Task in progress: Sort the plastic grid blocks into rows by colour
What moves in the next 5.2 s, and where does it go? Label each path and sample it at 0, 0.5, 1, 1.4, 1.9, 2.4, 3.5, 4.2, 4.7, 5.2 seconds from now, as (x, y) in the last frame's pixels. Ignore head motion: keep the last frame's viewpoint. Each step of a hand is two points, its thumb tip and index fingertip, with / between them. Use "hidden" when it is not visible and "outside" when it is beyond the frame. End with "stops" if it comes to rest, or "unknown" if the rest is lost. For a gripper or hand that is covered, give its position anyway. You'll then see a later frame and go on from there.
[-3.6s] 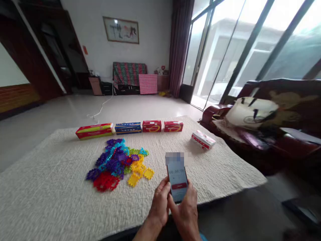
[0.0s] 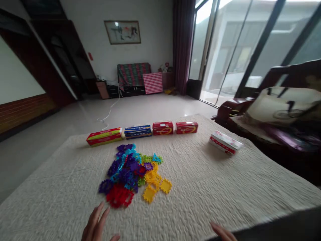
pile of multicoloured plastic grid blocks: (131, 175) (136, 176) (133, 173) (134, 177) (134, 178) (124, 176) (100, 181) (88, 189) (89, 187) (88, 191)
left hand: (114, 223)/(108, 203) (121, 191)/(113, 177) (115, 158)/(110, 155) (124, 150)/(124, 147) (108, 166)/(106, 164) (102, 168)/(102, 164) (103, 196)/(107, 187) (90, 225)/(94, 204) (72, 214)/(56, 209) (71, 218)/(59, 209)

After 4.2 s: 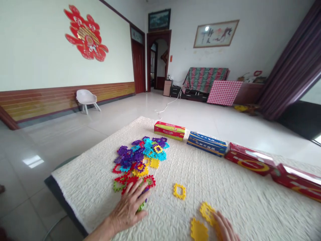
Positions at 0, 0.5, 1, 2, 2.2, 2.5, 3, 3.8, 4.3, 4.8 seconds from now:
pile of multicoloured plastic grid blocks: (139, 166) (140, 163) (139, 163) (137, 158) (137, 160) (139, 158) (136, 155) (137, 160) (137, 159) (142, 166)
left hand: (143, 212)/(151, 193) (131, 184)/(126, 172) (129, 186)/(127, 172) (120, 162)/(115, 152) (117, 161)/(112, 154) (123, 156)/(119, 149) (118, 159)/(119, 154) (118, 144)/(118, 142) (119, 141)/(120, 141) (133, 150)/(133, 147)

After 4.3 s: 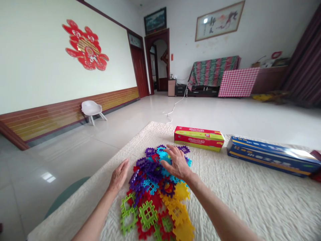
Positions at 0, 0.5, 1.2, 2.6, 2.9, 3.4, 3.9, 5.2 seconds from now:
pile of multicoloured plastic grid blocks: (157, 187) (168, 199) (247, 239) (295, 238) (295, 238) (295, 238) outside outside
left hand: (129, 162)/(130, 160) (152, 178)/(151, 170) (248, 217)/(233, 199) (179, 165)/(177, 160) (161, 157)/(155, 156) (218, 183)/(209, 175) (242, 191)/(230, 181) outside/(223, 224)
right hand: (162, 162)/(162, 151) (163, 185)/(162, 169) outside/(256, 208) (190, 169)/(191, 166) (192, 161)/(191, 155) (229, 184)/(226, 179) (254, 182)/(249, 182) unknown

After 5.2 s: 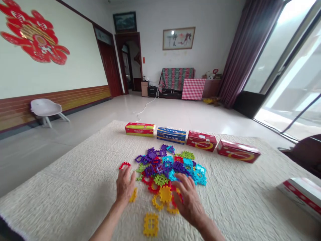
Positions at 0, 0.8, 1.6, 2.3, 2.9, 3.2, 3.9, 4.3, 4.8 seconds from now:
pile of multicoloured plastic grid blocks: (167, 174) (167, 177) (169, 177) (166, 170) (165, 167) stops
small bunch of green grid blocks: (186, 156) (186, 156) (186, 156) (186, 156) (182, 154) (181, 156) (201, 160) (218, 167) (218, 167)
left hand: (133, 172)/(133, 167) (150, 157)/(151, 154) (149, 197)/(136, 184) (166, 183)/(165, 173) (165, 178)/(167, 169) (166, 179)/(167, 169) (165, 180)/(167, 170) (165, 175)/(166, 168) (165, 176)/(166, 168)
right hand: (177, 191)/(173, 183) (184, 165)/(182, 158) (190, 224)/(192, 197) (178, 190)/(177, 183) (186, 158)/(177, 149) (183, 158)/(176, 152) (203, 162)/(200, 154) (180, 184)/(177, 169) (178, 183)/(175, 174)

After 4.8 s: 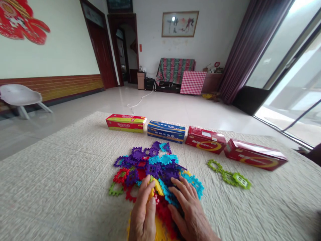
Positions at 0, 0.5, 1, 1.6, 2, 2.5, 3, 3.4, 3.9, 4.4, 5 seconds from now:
pile of multicoloured plastic grid blocks: (155, 178) (157, 186) (155, 191) (154, 188) (153, 194) stops
green grid block: (116, 190) (116, 190) (116, 190) (116, 190) (116, 200) (115, 198) (119, 194) (125, 192) (135, 192) (208, 173) (219, 184)
left hand: (152, 197)/(154, 182) (143, 195)/(147, 184) (127, 199)/(132, 189) (118, 200)/(118, 186) (120, 205)/(120, 203) (117, 202)/(120, 198) (115, 194)/(118, 204) (118, 192)/(128, 192) (133, 197)/(138, 193) (130, 194)/(131, 188) (144, 188)/(147, 183)
right hand: (173, 206)/(168, 190) (179, 204)/(175, 187) (175, 209)/(166, 198) (136, 210)/(126, 204) (146, 181)/(144, 177) (138, 189)/(139, 183) (139, 188)/(138, 186) (132, 194)/(128, 192) (140, 201)/(132, 193) (205, 172)/(207, 163) (173, 186)/(166, 173)

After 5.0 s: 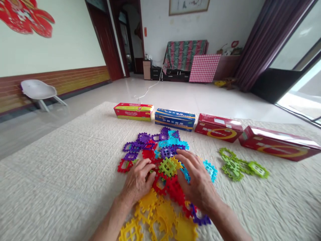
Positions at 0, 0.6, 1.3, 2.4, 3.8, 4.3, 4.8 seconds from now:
green grid block: (149, 172) (135, 166) (141, 168) (137, 166) hidden hidden hidden
green window grid block: (168, 167) (168, 172) (166, 170) (173, 167) (239, 173) (244, 188) (244, 188)
left hand: (153, 172)/(156, 167) (136, 161)/(140, 156) (142, 165)/(144, 161) (139, 164)/(143, 157) (173, 171)/(178, 158) (163, 160)/(166, 153) (168, 176)/(169, 164)
right hand: (183, 170)/(175, 158) (172, 173)/(164, 163) (172, 169)/(164, 162) (178, 167)/(172, 162) (238, 168)/(237, 160) (197, 189)/(193, 176) (201, 178)/(200, 166)

